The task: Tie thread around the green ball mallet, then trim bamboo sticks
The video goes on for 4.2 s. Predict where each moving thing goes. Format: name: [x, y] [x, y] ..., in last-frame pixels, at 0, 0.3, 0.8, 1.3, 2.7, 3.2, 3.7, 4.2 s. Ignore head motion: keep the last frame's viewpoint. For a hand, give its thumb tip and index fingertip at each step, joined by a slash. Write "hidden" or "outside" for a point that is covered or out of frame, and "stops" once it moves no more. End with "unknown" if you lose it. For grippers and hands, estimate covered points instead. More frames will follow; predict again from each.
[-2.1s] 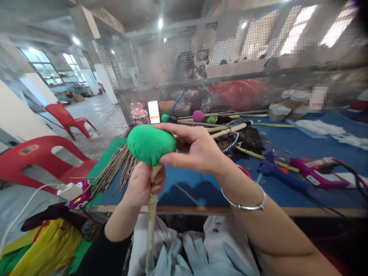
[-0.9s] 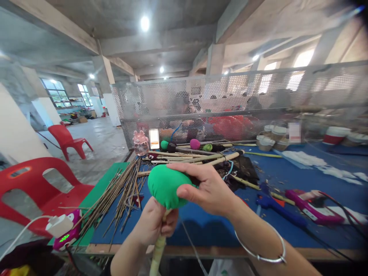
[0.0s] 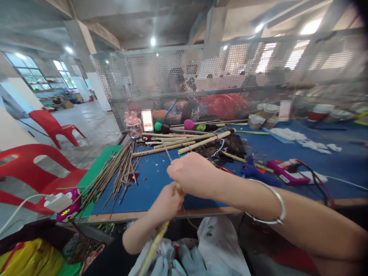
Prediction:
green ball mallet with bamboo handle: [163, 228] [167, 173] [196, 203] [166, 182] [167, 172] [173, 172] [176, 172] [176, 172]
thin grey thread: [178, 210] [176, 210] [175, 185] [193, 165] [195, 158] [190, 157] stops
left hand: [185, 184]/[180, 193] [164, 178]/[167, 189] [184, 202]/[182, 219] [159, 185]/[170, 197] [167, 179]/[166, 181] [168, 178]/[172, 186] [166, 164]/[164, 158] [181, 175]/[177, 164]
right hand: [182, 176]/[182, 180] [184, 178]/[185, 186] [174, 175]/[176, 177] [183, 186]/[191, 196] [176, 175]/[177, 168] [180, 177]/[180, 163] [181, 177]/[181, 167] [181, 178]/[181, 169]

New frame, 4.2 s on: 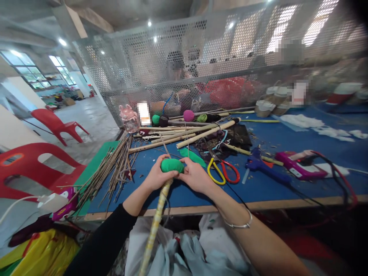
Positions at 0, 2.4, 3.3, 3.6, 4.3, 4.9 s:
green ball mallet with bamboo handle: [172, 167] [151, 115] [164, 146] [175, 165] [174, 171] [167, 172]
thin grey thread: [188, 150] [188, 150] [151, 149] [156, 168] [194, 152] [178, 183]
right hand: [176, 174]/[178, 164] [157, 119]/[152, 110] [178, 150]/[175, 133] [184, 170]/[184, 157] [184, 177]/[183, 162] [182, 187]/[181, 194]

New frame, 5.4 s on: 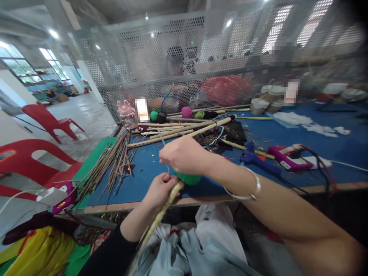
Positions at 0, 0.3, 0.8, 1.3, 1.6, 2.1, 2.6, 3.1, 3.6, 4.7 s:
green ball mallet with bamboo handle: [183, 181] [159, 161] [174, 173] [175, 173] [187, 182] [161, 164] [168, 168] [167, 173] [167, 197] [180, 169]
thin grey thread: [169, 170] [176, 170] [191, 149] [191, 150] [178, 167] [188, 152] [189, 149] [194, 154] [198, 162] [160, 160]
left hand: [179, 177]/[169, 181] [152, 164]/[154, 167] [169, 175]/[168, 179] [175, 182]/[160, 181] [183, 191]/[170, 185] [157, 171]/[149, 172] [165, 175]/[165, 176] [173, 176]/[166, 161] [170, 216]/[173, 178] [174, 182]/[177, 179]
right hand: [170, 159]/[173, 160] [185, 169]/[185, 175] [184, 173]/[171, 155] [183, 173]/[174, 164] [176, 161]/[180, 160] [177, 169]/[189, 179] [181, 172]/[177, 160] [182, 178]/[173, 164] [189, 199]/[176, 184] [192, 171]/[186, 162]

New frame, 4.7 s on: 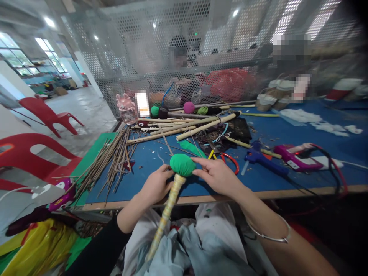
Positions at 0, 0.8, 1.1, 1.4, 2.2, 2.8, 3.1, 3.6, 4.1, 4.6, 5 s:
green ball mallet with bamboo handle: [182, 168] [156, 162] [163, 170] [166, 174] [162, 169] [196, 193] [163, 170] [197, 194] [165, 174] [178, 176] [178, 179]
thin grey thread: [160, 158] [189, 139] [172, 204] [190, 149] [177, 178] [177, 176] [169, 179] [179, 181] [186, 158] [158, 172] [153, 166]
left hand: [175, 181]/[179, 178] [159, 167]/[165, 177] [157, 173]/[161, 179] [160, 181]/[163, 182] [156, 173]/[159, 177] [187, 194]/[178, 197] [158, 175]/[158, 180] [184, 196]/[182, 198] [158, 179]/[161, 181] [151, 166]/[148, 169] [166, 173]/[171, 173]
right hand: [194, 171]/[188, 161] [174, 163]/[163, 148] [185, 167]/[173, 153] [183, 172]/[175, 170] [186, 176]/[198, 190] [171, 174]/[178, 169] [176, 183]/[188, 196] [172, 182]/[183, 176] [179, 180]/[190, 191] [183, 185]/[180, 163] [184, 186]/[179, 165]

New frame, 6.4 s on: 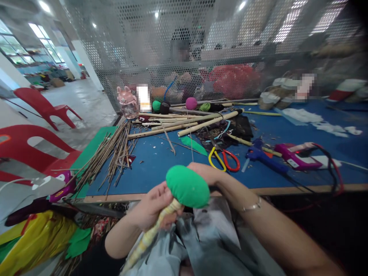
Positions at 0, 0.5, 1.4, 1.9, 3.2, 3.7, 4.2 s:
green ball mallet with bamboo handle: [185, 189] [163, 168] [177, 177] [170, 197] [162, 172] [166, 171] [165, 170]
thin grey thread: [192, 152] [175, 180] [191, 149] [188, 142] [186, 155] [185, 148] [189, 154]
left hand: [175, 193]/[182, 196] [154, 175]/[158, 178] [167, 179]/[168, 183] [180, 184]/[177, 188] [153, 177]/[157, 187] [155, 170]/[169, 179] [161, 174]/[165, 188]
right hand: [180, 181]/[191, 183] [182, 181]/[189, 195] [181, 174]/[183, 180] [172, 182]/[175, 182] [180, 175]/[197, 181] [178, 171]/[195, 182] [179, 179]/[190, 191]

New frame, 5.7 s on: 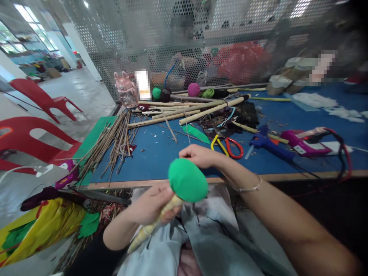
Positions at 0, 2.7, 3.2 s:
green ball mallet with bamboo handle: [186, 184] hidden [156, 152]
thin grey thread: [188, 136] [180, 122] [170, 133]
right hand: [176, 167]/[187, 165] [190, 45]/[195, 54] [169, 172]/[158, 163]

